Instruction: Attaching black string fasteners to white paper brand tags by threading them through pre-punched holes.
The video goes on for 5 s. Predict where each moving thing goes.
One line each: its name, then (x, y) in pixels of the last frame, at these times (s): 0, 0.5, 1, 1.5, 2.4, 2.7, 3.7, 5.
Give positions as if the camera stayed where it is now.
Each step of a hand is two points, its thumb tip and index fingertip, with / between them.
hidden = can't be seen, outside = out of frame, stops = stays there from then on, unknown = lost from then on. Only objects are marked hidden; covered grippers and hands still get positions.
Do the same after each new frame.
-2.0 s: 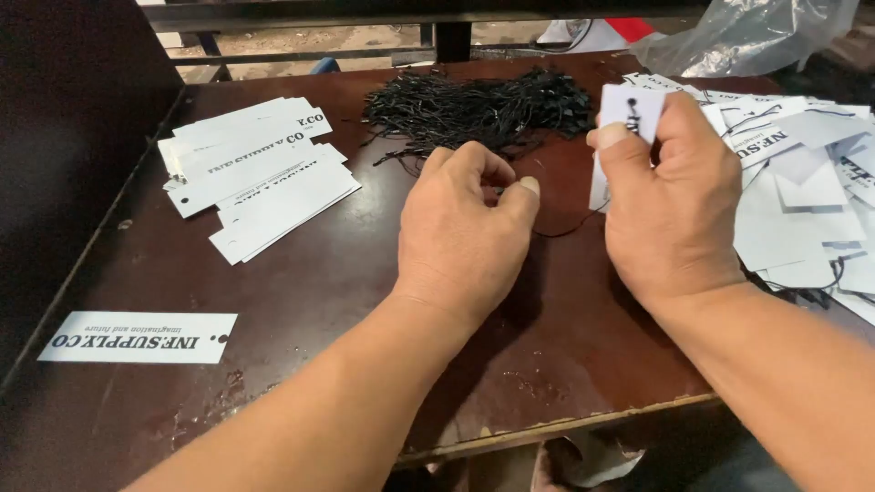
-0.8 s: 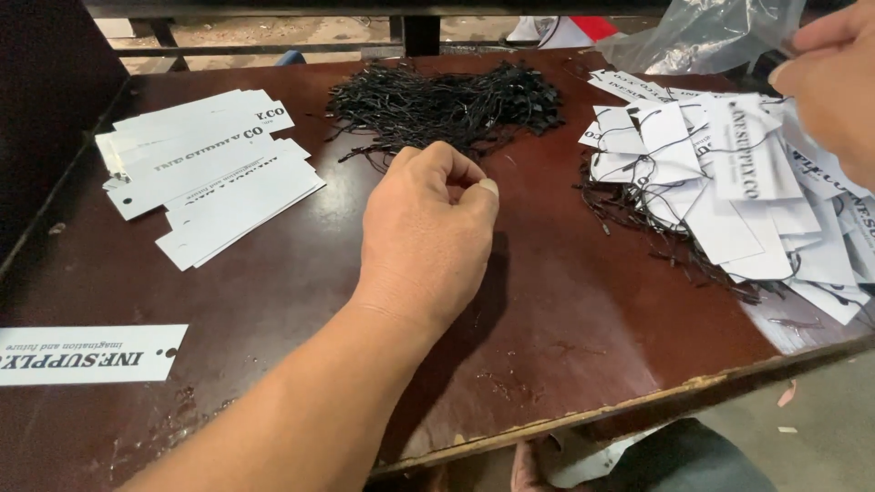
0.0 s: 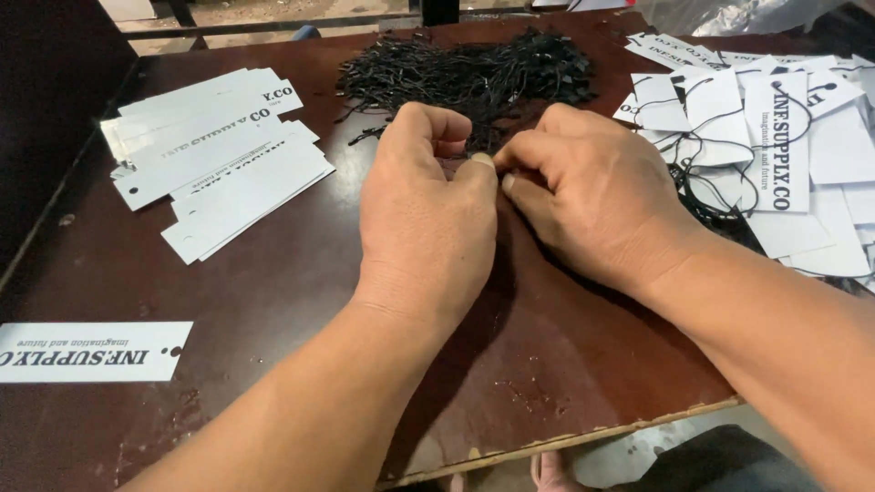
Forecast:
needle with thread loop: (492, 164) (501, 160) (521, 151) (542, 140) (537, 149) (535, 144) (539, 151) (546, 137)
black string fastener: hidden hidden hidden hidden hidden (565, 189) (562, 244) (577, 211)
left hand: (470, 165)/(469, 141) (478, 172)/(477, 153) (489, 177)/(494, 170) (510, 186)/(506, 116) (504, 169)/(514, 170) (512, 165)/(512, 164) (512, 158)/(524, 160) (488, 149)/(500, 146)
right hand: (512, 179)/(502, 174) (526, 162)/(545, 178) (564, 131)/(577, 149) (549, 148)/(551, 131) (530, 178)/(538, 198) (592, 129)/(591, 166) (540, 150)/(596, 200) (621, 133)/(606, 177)

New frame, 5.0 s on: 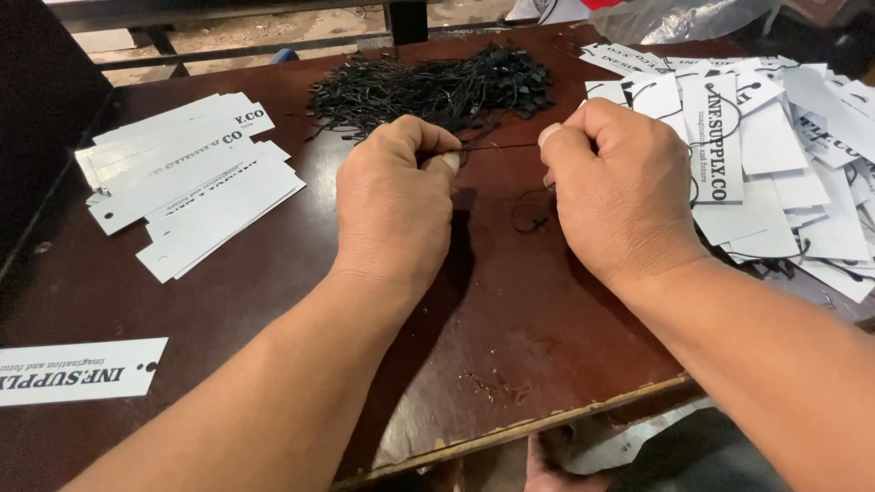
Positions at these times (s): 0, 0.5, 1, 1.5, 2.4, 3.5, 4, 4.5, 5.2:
white paper brand tag: (220, 221) (220, 221) (220, 221) (220, 221) (220, 221) (220, 221) (220, 221) (243, 202) (203, 170)
needle with thread loop: (498, 146) (499, 146) (476, 161) (480, 174) (481, 179) (491, 211) (501, 207) (490, 234) (490, 233)
left hand: (446, 160)/(457, 157) (446, 161)/(459, 158) (459, 170)/(477, 160) (467, 176)/(474, 125) (480, 158)/(482, 136) (461, 159)/(464, 133) (464, 159)/(473, 147) (207, 206)/(173, 206) (172, 185)/(162, 222)
right hand: (564, 139)/(555, 180) (565, 139)/(556, 179) (502, 170)/(491, 148) (494, 188)/(484, 179) (497, 192)/(493, 184) (499, 174)/(505, 182) (503, 169)/(508, 180) (505, 169)/(516, 184) (507, 169)/(514, 187)

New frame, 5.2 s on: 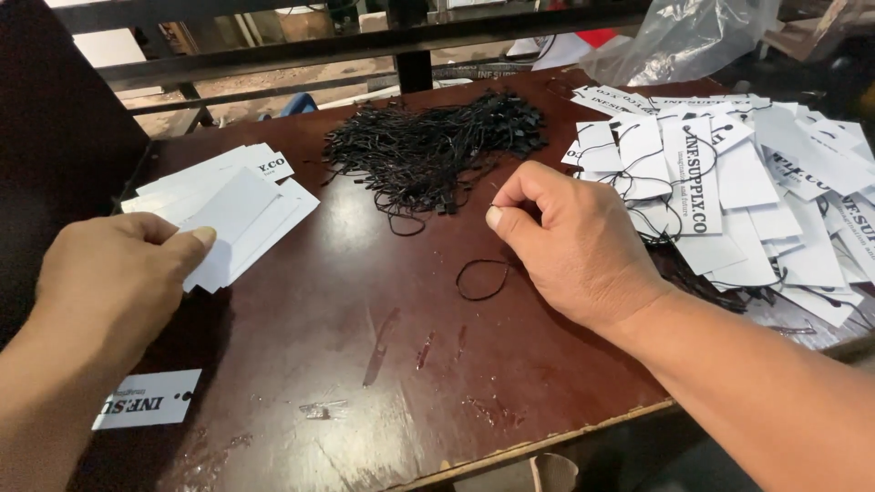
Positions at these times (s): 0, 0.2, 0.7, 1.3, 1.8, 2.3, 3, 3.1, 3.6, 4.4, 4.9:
white paper brand tag: (230, 219) (215, 220) (375, 196) (477, 209) (455, 223) (478, 258) (478, 260) (471, 260) (483, 274) (506, 219) (520, 206)
needle with thread loop: (485, 271) (486, 271) (493, 272) (523, 291) (526, 292) (526, 296) (528, 298) (527, 298) (530, 301) (442, 198) (369, 185)
black string fastener: hidden hidden hidden hidden hidden hidden hidden hidden hidden (505, 165) (525, 156)
left hand: (203, 233)/(193, 266) (174, 221)/(177, 244) (342, 234)/(346, 220) (432, 181)/(431, 155) (410, 142)/(413, 164) (481, 178)/(491, 205) (481, 200)/(495, 214) (484, 203)/(493, 219) (482, 206)/(482, 225) (419, 197)/(420, 204) (372, 184)/(361, 195)
right hand: (498, 213)/(506, 229) (500, 211)/(507, 227) (513, 192)/(515, 209) (514, 191)/(516, 208) (515, 188)/(511, 209) (497, 200)/(503, 216) (493, 205)/(502, 225) (493, 208)/(499, 227) (496, 213)/(492, 236) (536, 184)/(553, 210) (553, 178)/(561, 201)

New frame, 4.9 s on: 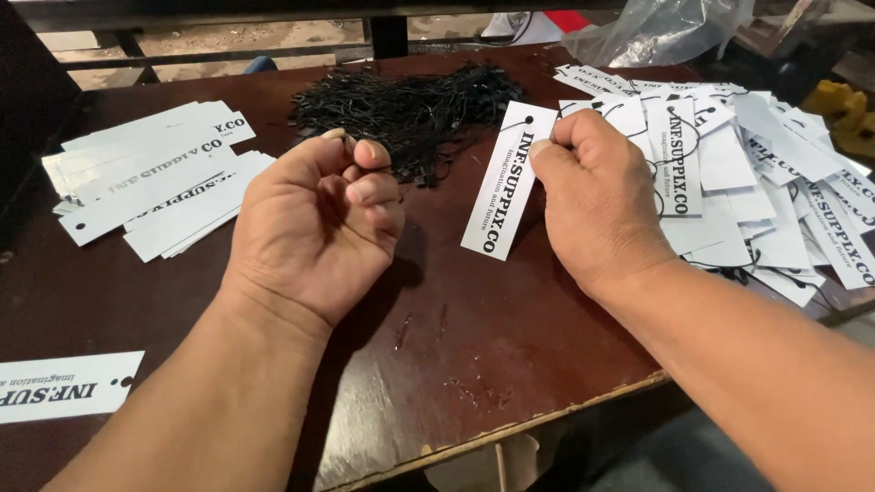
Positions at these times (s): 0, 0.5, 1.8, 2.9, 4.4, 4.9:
white paper brand tag: (509, 180) (524, 169) (552, 107) hidden (690, 146) (690, 146)
needle with thread loop: (349, 148) (317, 176) (451, 238) hidden hidden (445, 185)
black string fastener: (517, 126) (534, 116) (538, 109) hidden (678, 122) (678, 122)
left hand: (351, 146)/(339, 158) (324, 142)/(308, 160) (408, 187)/(423, 202) (368, 176)/(384, 162) (402, 192)/(410, 174) (435, 214)/(432, 214)
right hand: (545, 151)/(553, 176) (556, 163)/(560, 156) (563, 146)/(571, 85) (661, 93)/(657, 68) (475, 167)/(454, 165) (488, 176)/(471, 173)

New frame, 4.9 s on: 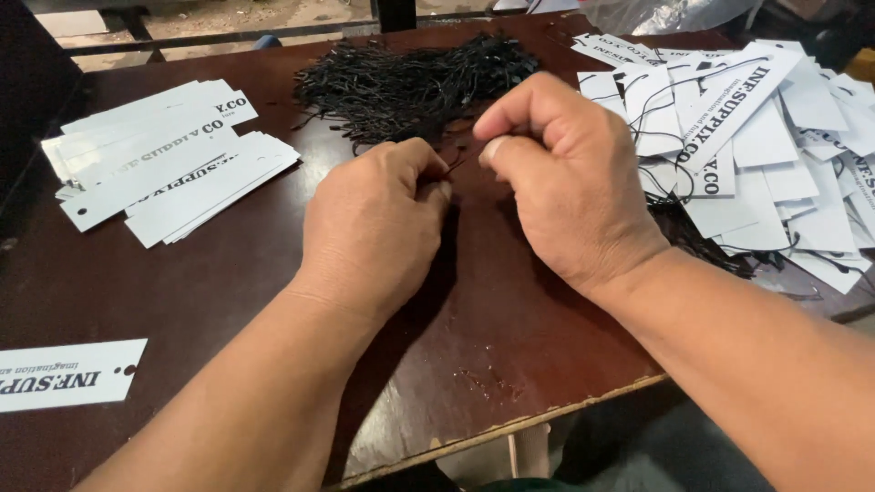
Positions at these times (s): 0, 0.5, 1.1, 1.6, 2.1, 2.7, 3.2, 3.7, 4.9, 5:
white paper brand tag: (149, 180) (149, 180) (149, 180) (149, 180) (149, 180) (149, 180) (149, 180) (149, 180) (135, 131) (216, 158)
needle with thread loop: (455, 160) (452, 164) (480, 128) (447, 172) (453, 165) (456, 185) (452, 170) (458, 156) (465, 147) (470, 140)
left hand: (444, 191)/(441, 191) (434, 187)/(440, 191) (427, 169)/(431, 185) (426, 176)/(433, 182) (431, 173)/(435, 184) (435, 158)/(434, 188) (447, 149)/(427, 211) (422, 130)/(389, 190) (71, 134)/(72, 130) (150, 147)/(151, 115)
right hand: (501, 148)/(483, 144) (477, 173)/(459, 139) (562, 102)/(536, 89) (456, 173)/(478, 192) (475, 163)/(488, 186) (481, 153)/(476, 137) (461, 181)/(461, 178) (464, 161)/(470, 180) (478, 159)/(479, 186) (481, 150)/(481, 173)

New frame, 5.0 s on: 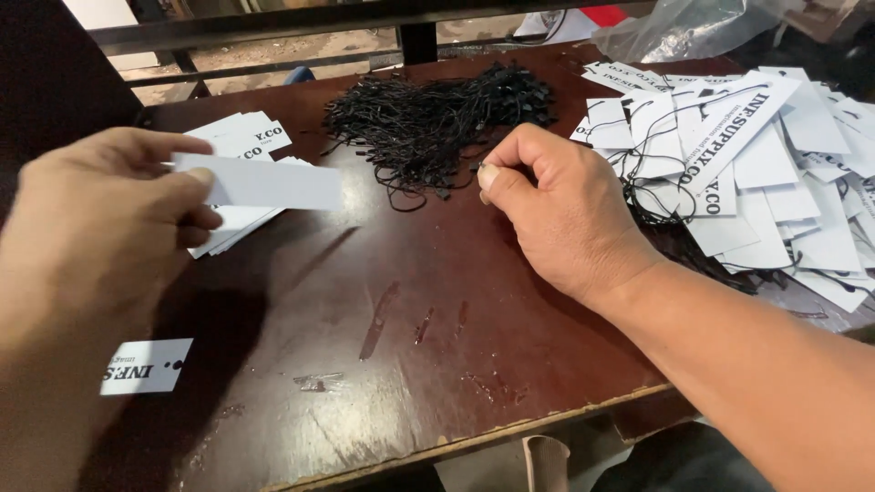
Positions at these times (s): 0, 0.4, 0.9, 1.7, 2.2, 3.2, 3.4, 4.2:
white paper brand tag: (257, 183) (432, 191) (428, 172) (474, 234) (483, 241) stops
left hand: (203, 174)/(205, 147) (380, 179)/(369, 156) (408, 108)/(404, 118) (474, 160)/(473, 181) (473, 164)/(461, 190) (461, 167)/(452, 194) stops
right hand: (490, 176)/(490, 197) (502, 169)/(503, 188) (502, 161)/(498, 183) (479, 178)/(479, 199) (478, 182)/(479, 207) (475, 209)/(486, 224) (486, 218)/(491, 226) (489, 212)/(479, 217)

